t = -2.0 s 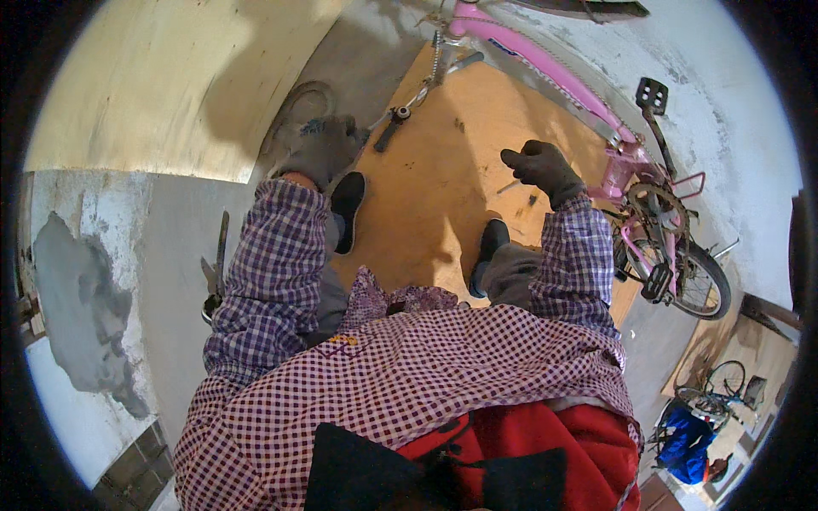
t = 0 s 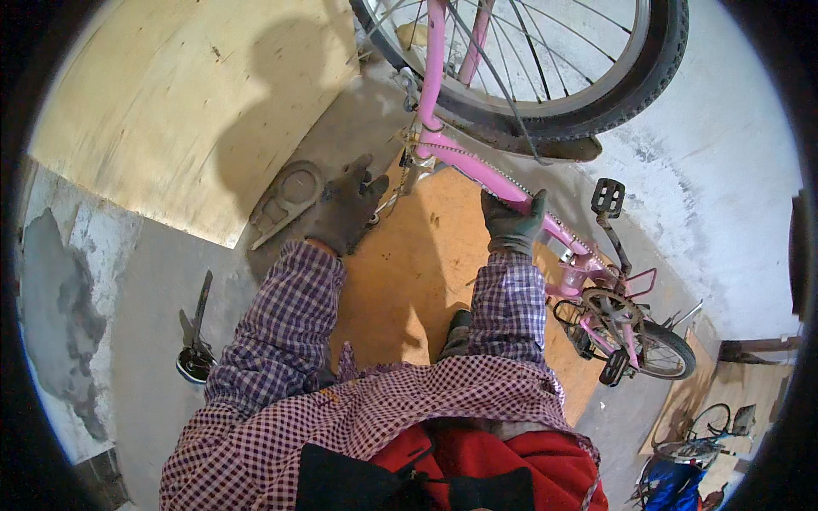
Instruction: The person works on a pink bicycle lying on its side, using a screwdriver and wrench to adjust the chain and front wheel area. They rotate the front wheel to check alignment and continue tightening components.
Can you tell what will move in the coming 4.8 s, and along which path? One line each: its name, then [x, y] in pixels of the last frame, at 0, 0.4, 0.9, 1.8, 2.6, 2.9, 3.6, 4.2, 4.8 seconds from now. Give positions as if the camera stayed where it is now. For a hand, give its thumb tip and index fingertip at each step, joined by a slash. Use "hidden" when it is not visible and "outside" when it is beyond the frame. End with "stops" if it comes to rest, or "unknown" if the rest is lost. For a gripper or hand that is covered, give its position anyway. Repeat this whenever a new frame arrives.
bicycle front wheel: [518, 32] [518, 32] [518, 32] [518, 32] [518, 32] [518, 32] [518, 32] [514, 16] [513, 19]
left hand: [382, 182]/[370, 163] [372, 164]/[355, 162] [360, 176]/[349, 161] [368, 190]/[361, 178] [385, 186]/[374, 173] [385, 184]/[374, 174] [414, 171]/[390, 177] [441, 200]/[414, 208] [419, 195]/[395, 198]
right hand: [547, 193]/[521, 176] [530, 187]/[502, 172] [526, 193]/[498, 181] [521, 194]/[495, 182] [532, 191]/[507, 180] [536, 188]/[513, 174] [510, 188]/[479, 199] [628, 154]/[633, 133] [595, 124]/[609, 110]

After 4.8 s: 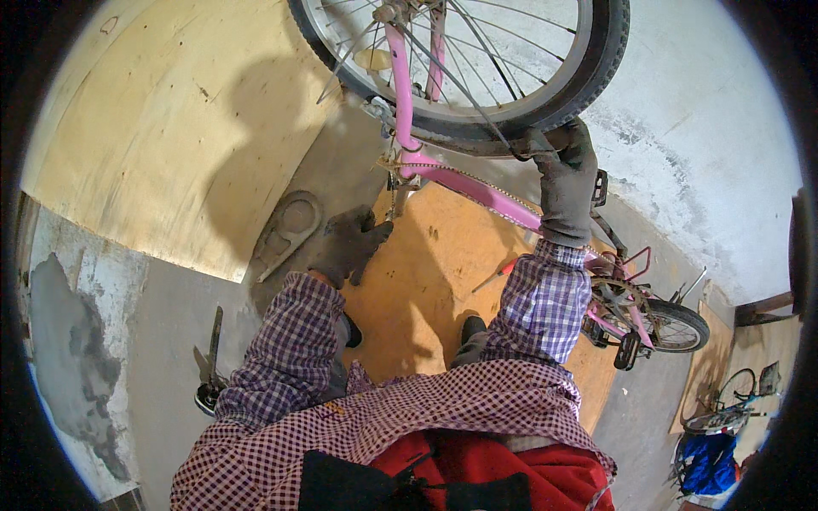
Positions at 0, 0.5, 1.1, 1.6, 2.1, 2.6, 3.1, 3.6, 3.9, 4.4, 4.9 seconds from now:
bicycle front wheel: [454, 38] [452, 34] [444, 23] [440, 22] [440, 17] [437, 21] [444, 17] [438, 12] stops
left hand: [391, 227]/[370, 233] [376, 229]/[356, 234] [365, 234]/[349, 236] [349, 222]/[341, 222] [346, 214]/[331, 229] [356, 221]/[338, 231] [351, 217]/[353, 219] [344, 222]/[347, 206] [345, 219]/[345, 224] [352, 218]/[345, 228] [352, 222]/[352, 227]
right hand: [535, 132]/[550, 112] [539, 124]/[578, 97] [546, 126]/[589, 96] [543, 130]/[599, 94] [544, 129]/[594, 97] [542, 124]/[597, 87] [543, 129]/[591, 98] [543, 121]/[599, 87] [536, 123]/[594, 85] [546, 116]/[609, 80] [548, 116]/[611, 74]

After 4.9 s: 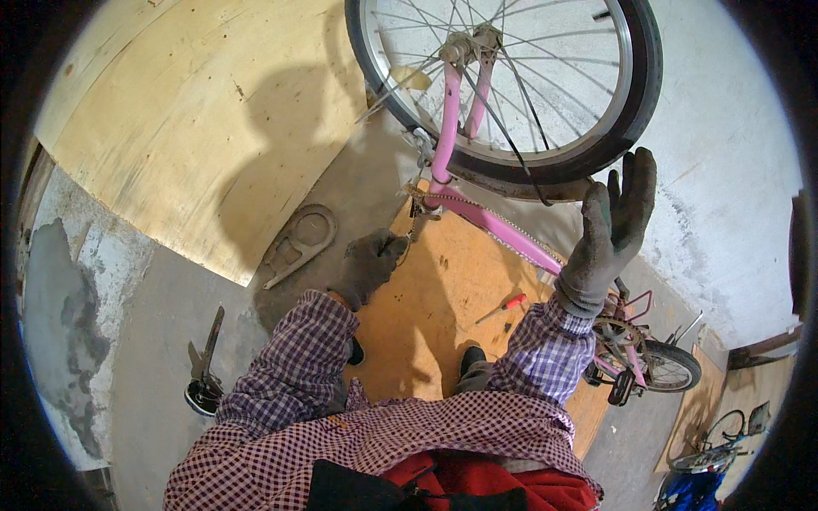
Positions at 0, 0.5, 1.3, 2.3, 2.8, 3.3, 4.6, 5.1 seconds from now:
left hand: [399, 245]/[397, 250] [401, 250]/[400, 256] [405, 249]/[400, 256] [416, 251]/[410, 258] [411, 255]/[402, 264] [412, 264]/[396, 270] stops
right hand: [600, 187]/[647, 157] [598, 192]/[646, 163] [597, 183]/[644, 157] [613, 187]/[657, 167] [595, 184]/[629, 166] [602, 183]/[647, 158] [599, 179]/[635, 162] [594, 184]/[644, 157]

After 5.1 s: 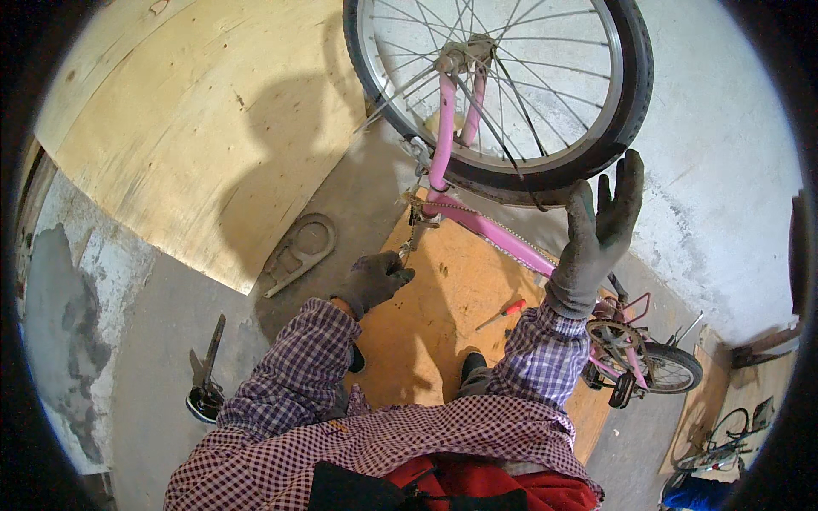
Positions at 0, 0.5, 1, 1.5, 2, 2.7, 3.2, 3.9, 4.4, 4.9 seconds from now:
bicycle front wheel: [491, 66] [491, 66] [499, 73] [465, 52] [373, 61] [382, 66] [387, 87] [577, 114] [674, 192] [688, 208]
left hand: [410, 274]/[396, 278] [411, 275]/[397, 278] [413, 275]/[403, 275] [405, 241]/[396, 209] [357, 259]/[355, 230] [311, 269]/[318, 258] [323, 275]/[325, 265] [422, 293]/[426, 291] [449, 280]/[449, 271] [429, 284]/[432, 267]
right hand: [583, 187]/[632, 160] [591, 186]/[634, 168] [585, 192]/[611, 174] [610, 142]/[664, 116] [584, 163]/[631, 139] [567, 137]/[575, 125] [538, 185]/[551, 168] [651, 204]/[653, 185] [680, 243]/[673, 228] [640, 380]/[644, 361]

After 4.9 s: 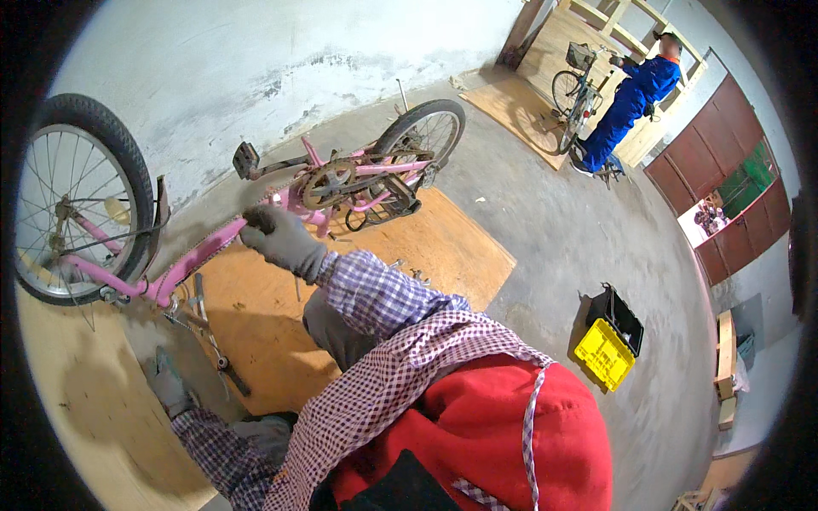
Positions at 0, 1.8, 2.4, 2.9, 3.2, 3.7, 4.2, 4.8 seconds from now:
small wooden stool: hidden hidden hidden hidden hidden [352, 334] [328, 324] hidden
left hand: [164, 358]/[159, 347] [205, 401]/[205, 403] [191, 423]/[198, 431] [193, 415]/[189, 420] [248, 380]/[242, 382] [264, 372]/[251, 359] [268, 345]/[256, 332] [285, 371]/[270, 359]
right hand: [241, 235]/[246, 216] [318, 250]/[317, 250] [410, 367]/[413, 367] [395, 375]/[399, 375] [388, 384]/[391, 383] [386, 341]/[388, 341] [402, 310]/[404, 311] [404, 299]/[406, 300]

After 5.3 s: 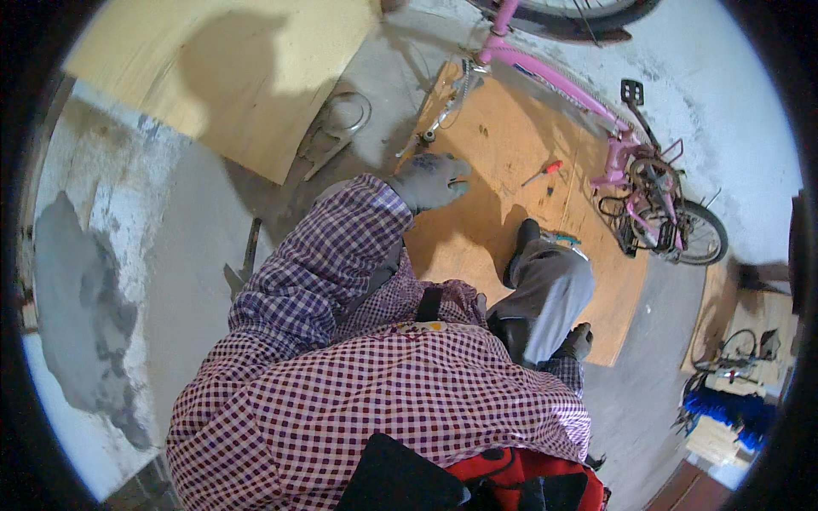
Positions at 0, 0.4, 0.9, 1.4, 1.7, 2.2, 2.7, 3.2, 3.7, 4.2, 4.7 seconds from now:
left hand: [465, 185]/[459, 174] [467, 154]/[451, 155] [452, 136]/[434, 141] [486, 138]/[462, 143] [545, 167]/[524, 161] [566, 185]/[550, 174] [551, 179]/[536, 172] [533, 172]/[519, 165] [552, 171]/[542, 166] [553, 154]/[542, 157] [556, 154]/[555, 155]
right hand: [585, 322]/[579, 324] [621, 305]/[617, 305] [647, 262]/[643, 257] [650, 170]/[649, 160] [617, 154]/[612, 153] [631, 157]/[624, 153] [615, 147]/[609, 145] [587, 146]/[584, 145] [597, 152]/[592, 154] [613, 159]/[603, 158] [611, 162]/[608, 161]

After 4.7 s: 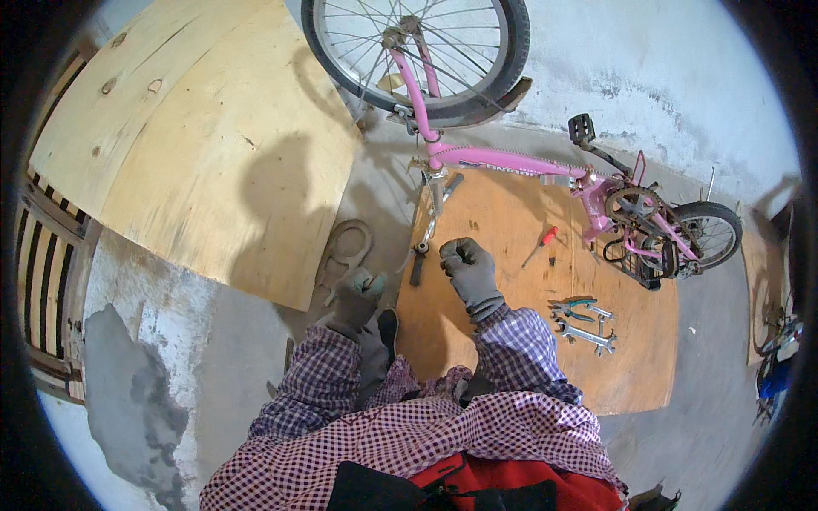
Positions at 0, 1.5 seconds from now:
left hand: [378, 285]/[372, 290] [397, 271]/[387, 288]
right hand: [446, 254]/[445, 254] [591, 322]/[587, 326]

